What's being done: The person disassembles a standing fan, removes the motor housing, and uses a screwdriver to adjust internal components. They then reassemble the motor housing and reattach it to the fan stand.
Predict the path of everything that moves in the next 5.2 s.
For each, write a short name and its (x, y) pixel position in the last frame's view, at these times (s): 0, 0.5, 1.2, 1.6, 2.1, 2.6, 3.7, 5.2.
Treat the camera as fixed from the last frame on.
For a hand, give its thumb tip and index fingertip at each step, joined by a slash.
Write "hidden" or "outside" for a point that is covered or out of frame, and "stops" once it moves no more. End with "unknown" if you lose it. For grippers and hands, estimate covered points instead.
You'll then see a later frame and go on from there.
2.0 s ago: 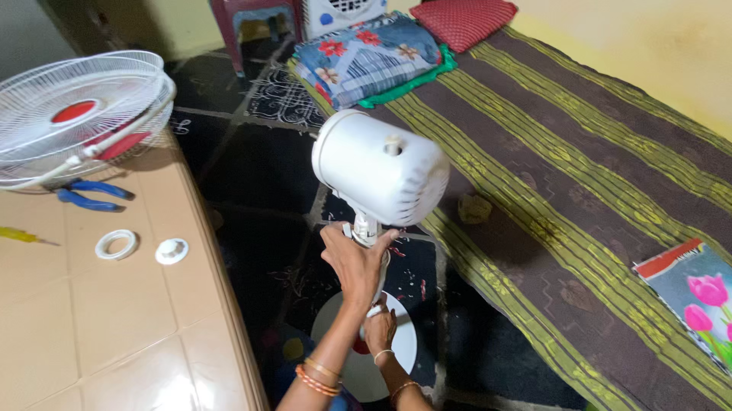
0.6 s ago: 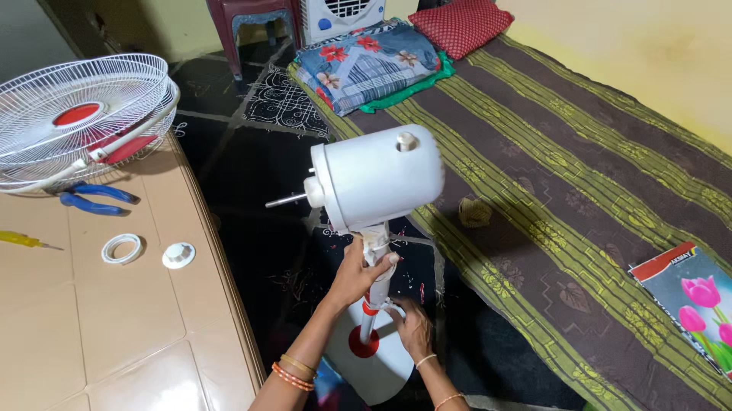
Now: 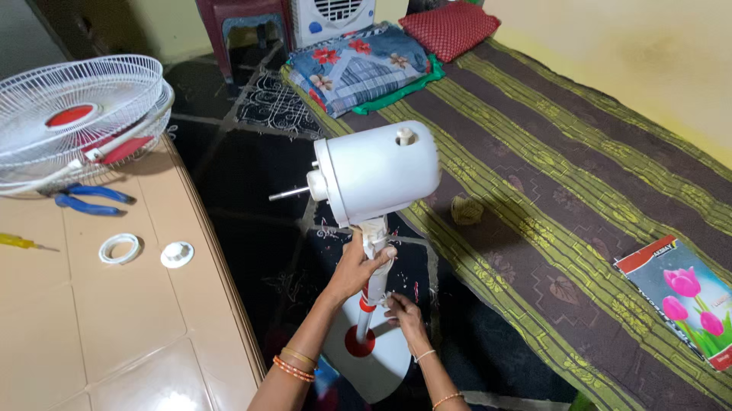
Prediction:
white fan motor with red-and-white control column: (373, 196) (373, 199) (373, 197) (371, 192) (367, 189) (364, 186) (364, 185) (344, 215)
left hand: (396, 251)/(376, 230) (394, 252)/(377, 233) (397, 249)/(383, 229) (397, 245)/(385, 223) (398, 246)/(391, 225) (397, 245)/(389, 225) (398, 245)/(389, 226) (390, 258)/(385, 256)
right hand: (390, 302)/(387, 298) (383, 304)/(386, 297) (398, 303)/(394, 294) (397, 299)/(397, 288) (397, 292)/(385, 298) (391, 293)/(380, 298) (386, 301)/(389, 289) (358, 306)/(370, 295)

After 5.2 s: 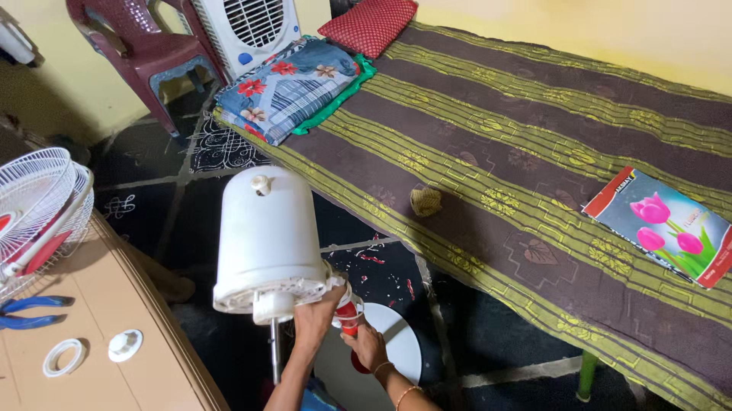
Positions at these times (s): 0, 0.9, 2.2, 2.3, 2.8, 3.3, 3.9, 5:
white fan motor with red-and-white control column: (280, 260) (69, 362) outside outside outside outside outside hidden
white-headed thumb screw: hidden (293, 301) outside outside outside outside hidden hidden
left hand: (342, 288)/(337, 286) (123, 326)/(79, 320) outside outside outside outside outside unknown
right hand: (342, 335)/(353, 319) (358, 330)/(370, 304) outside outside outside outside unknown

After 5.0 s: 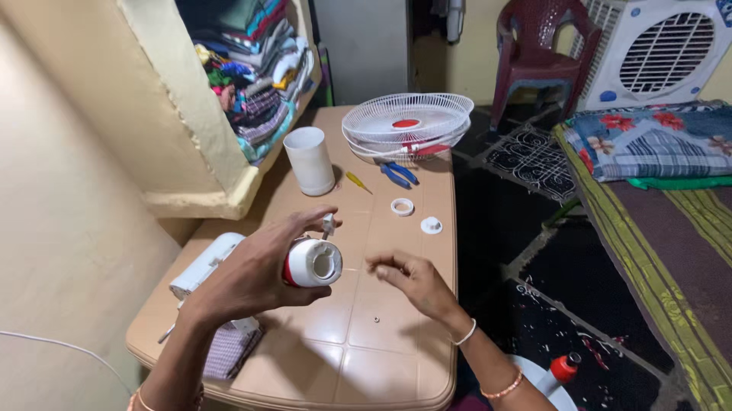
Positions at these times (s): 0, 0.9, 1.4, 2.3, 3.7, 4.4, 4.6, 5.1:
white fan motor with red-and-white control column: (257, 265) (260, 272) (254, 277) (249, 279) (240, 265) (249, 279) (246, 283) (225, 313)
white-headed thumb screw: (328, 224) (343, 231) (348, 235) (366, 252) (326, 212) (331, 244) (329, 247) (307, 321)
left hand: (323, 297)/(331, 207) (332, 302)/(342, 217) (340, 305)/(349, 219) (351, 318)/(368, 240) (327, 274)/(303, 203) (333, 265)/(290, 266) (344, 278)/(304, 311) (314, 338)/(284, 367)
right hand: (377, 272)/(367, 261) (371, 331)/(369, 328) (371, 313)/(371, 309) (381, 288)/(375, 277) (346, 248)/(335, 230) (345, 246)/(328, 230) (339, 249)/(326, 238) (322, 322)/(308, 310)

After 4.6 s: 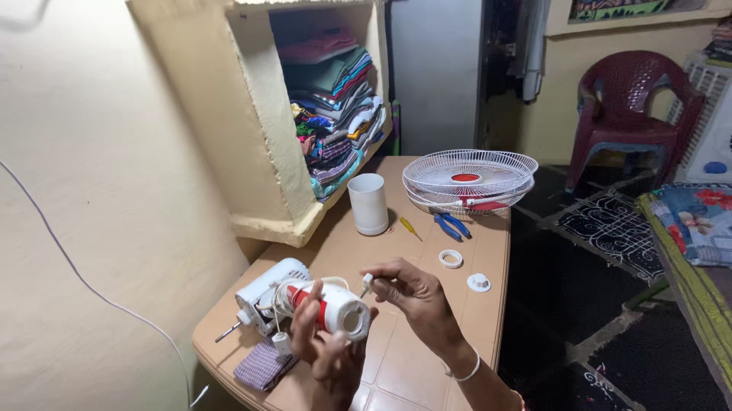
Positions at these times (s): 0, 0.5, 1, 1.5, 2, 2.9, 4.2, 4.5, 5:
white fan motor with red-and-white control column: (295, 300) (275, 323) (271, 327) (271, 324) (272, 321) (266, 314) (278, 263) (275, 277) (264, 301)
yellow screwdriver: (409, 228) (409, 228) (409, 228) (409, 228) (409, 228) (409, 228) (400, 242) (424, 237) (416, 305)
white-headed thumb screw: (367, 282) (339, 344) (343, 333) (341, 316) (346, 317) (365, 299) (342, 269) (351, 265) (358, 265)
left hand: (375, 312)/(337, 332) (343, 362)/(313, 380) (344, 365)/(315, 370) (344, 353)/(315, 360) (350, 348)/(318, 354) (353, 336)/(305, 351) (330, 288)/(305, 257) (357, 313)/(330, 252) (360, 322)/(345, 255)
right hand: (375, 285)/(366, 274) (351, 348)/(341, 335) (358, 338)/(353, 331) (350, 321)/(344, 298) (355, 325)/(343, 300) (374, 307)/(354, 280) (407, 242)/(404, 236) (427, 245)/(427, 230) (417, 314)/(432, 291)

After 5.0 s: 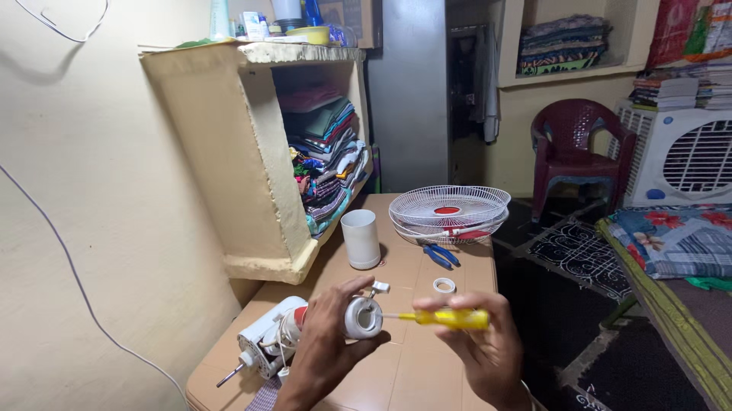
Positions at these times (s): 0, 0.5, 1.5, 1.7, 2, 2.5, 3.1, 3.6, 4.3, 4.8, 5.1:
white fan motor with red-and-white control column: (293, 329) (292, 331) (296, 330) (297, 328) (289, 325) (294, 326) (327, 333) (336, 326) (326, 329) (329, 327) (315, 327)
yellow screwdriver: (444, 317) (421, 312) (416, 307) (415, 306) (412, 302) (410, 299) (408, 305) (403, 303) (404, 308) (391, 294) (400, 301)
left hand: (385, 343)/(368, 278) (388, 345)/(367, 277) (389, 354)/(369, 281) (386, 351)/(374, 290) (370, 348)/(392, 321) (371, 314)/(383, 288) (372, 315)/(383, 301) (361, 310)/(374, 295) (357, 317)/(376, 300) (355, 306)/(369, 291) (361, 312)/(370, 298)
right hand: (443, 327)/(455, 304) (420, 324)/(433, 296) (416, 317)/(423, 288) (413, 317)/(416, 287) (412, 313)/(414, 282) (407, 312)/(413, 280) (401, 324)/(411, 286) (397, 297)/(387, 270) (371, 274)/(359, 258) (391, 292)/(374, 279) (370, 276)/(358, 268)

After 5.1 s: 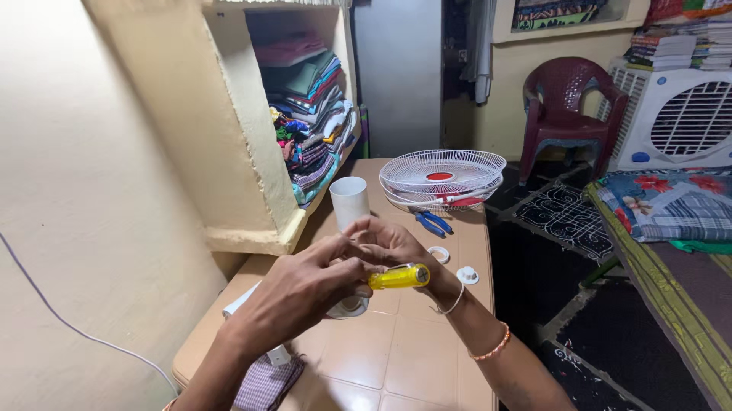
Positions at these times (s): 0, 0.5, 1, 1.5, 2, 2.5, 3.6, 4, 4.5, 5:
white fan motor with red-and-white control column: (303, 308) (295, 308) (283, 308) (281, 311) (289, 311) (290, 314) (284, 320) (284, 324) (278, 320) (281, 318)
yellow screwdriver: (397, 277) (385, 273) (394, 285) (309, 264) (329, 375) (273, 376) (255, 342) (281, 339) (230, 332) (234, 333)
white-headed thumb screw: hidden (366, 263) (367, 270) (368, 277) (368, 285) (370, 289) (369, 306) (380, 308) (356, 294) (356, 295)
left hand: (354, 290)/(364, 275) (346, 290)/(355, 270) (354, 300)/(359, 285) (324, 285)/(338, 279) (316, 348)/(309, 343) (316, 344)/(312, 327) (301, 325)/(317, 310) (321, 326)/(337, 317) (280, 321)/(295, 305) (283, 320)/(295, 302)
right hand: (362, 249)/(348, 240) (379, 269)/(357, 250) (358, 255)/(347, 236) (351, 258)/(341, 252) (351, 265)/(343, 259) (355, 269)/(347, 271) (374, 300)/(361, 293) (357, 295)/(345, 277) (371, 297)/(348, 283) (353, 278)/(335, 274)

